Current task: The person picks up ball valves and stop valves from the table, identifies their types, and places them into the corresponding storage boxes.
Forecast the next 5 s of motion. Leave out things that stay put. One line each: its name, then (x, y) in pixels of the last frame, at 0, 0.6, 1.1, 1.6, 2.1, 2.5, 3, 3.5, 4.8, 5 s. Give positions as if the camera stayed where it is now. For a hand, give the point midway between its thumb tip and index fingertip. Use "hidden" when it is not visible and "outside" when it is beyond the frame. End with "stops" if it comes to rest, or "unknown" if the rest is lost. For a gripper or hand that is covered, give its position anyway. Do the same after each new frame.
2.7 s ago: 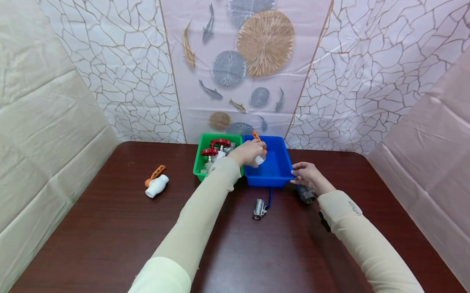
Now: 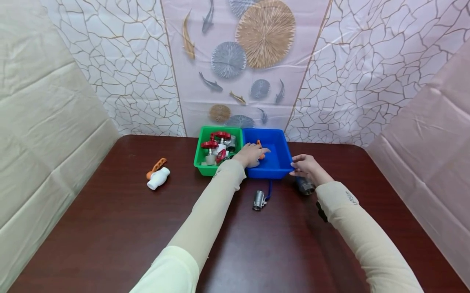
left hand: (270, 155) (268, 156) (262, 157) (255, 164) (250, 167) (248, 172) (249, 176) stops
right hand: (295, 161) (296, 162) (297, 162) (297, 162) (297, 163) (301, 164) (287, 171) (267, 187) (260, 199) (260, 198)

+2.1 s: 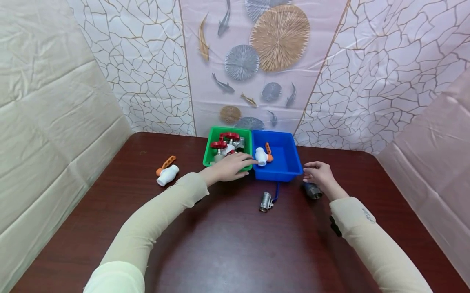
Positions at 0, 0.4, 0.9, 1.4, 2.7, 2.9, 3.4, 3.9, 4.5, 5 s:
small steel ball valve with blue handle: (266, 201) (266, 201) (266, 201) (266, 201) (267, 200) (268, 199) (265, 196) (266, 188) (271, 168) (274, 159)
left hand: (258, 168) (257, 174) (257, 177) (257, 178) stops
right hand: (306, 167) (309, 168) (296, 174) (275, 189) (267, 201) (268, 200) (265, 195) (267, 189) (273, 169) (276, 160)

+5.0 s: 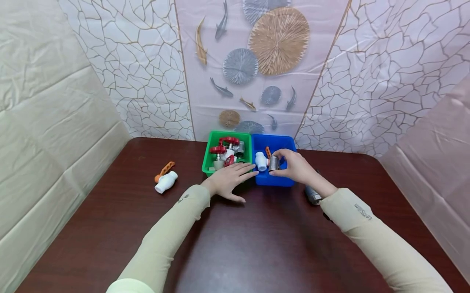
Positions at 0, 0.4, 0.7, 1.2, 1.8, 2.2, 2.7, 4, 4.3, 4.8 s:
small steel ball valve with blue handle: (274, 164) (276, 159) (276, 159) (278, 153) (275, 154) (276, 157) (280, 163) stops
right hand: (277, 165) (277, 161) (278, 160) (280, 156) (277, 157) (278, 160) (282, 167) (279, 167) (277, 162) (277, 159)

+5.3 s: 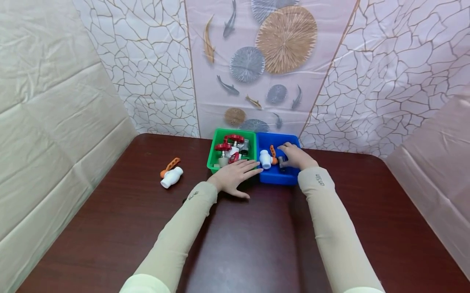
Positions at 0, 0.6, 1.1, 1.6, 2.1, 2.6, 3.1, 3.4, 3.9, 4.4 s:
right hand: (283, 155) (284, 150) (291, 146) (301, 149) (310, 152) (314, 156) (316, 161) (314, 164) (313, 166) (308, 167)

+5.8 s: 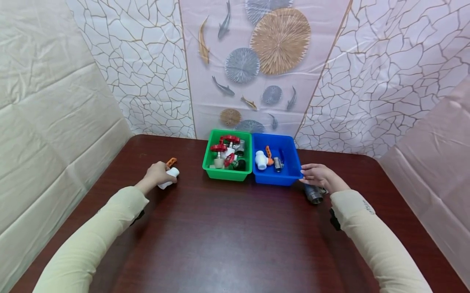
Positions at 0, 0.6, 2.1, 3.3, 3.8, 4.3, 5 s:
white plastic ball valve with orange handle: (169, 176) (170, 170) (236, 147) (276, 156) (278, 163) (277, 168) (277, 169)
left hand: (179, 177) (180, 171) (243, 152) (281, 161) (283, 167) (282, 169) (280, 172)

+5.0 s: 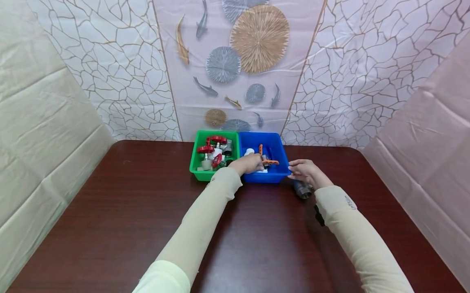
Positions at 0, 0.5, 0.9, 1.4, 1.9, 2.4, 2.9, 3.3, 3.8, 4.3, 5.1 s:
left hand: (268, 170) (269, 170) (270, 170) (270, 168) (273, 167) (274, 165) (269, 169) (260, 172) (253, 177) (254, 179) (255, 182)
right hand: (292, 165) (292, 166) (292, 166) (293, 166) (292, 166) (292, 165) (292, 166) (298, 166) (300, 169) (301, 172) (300, 180)

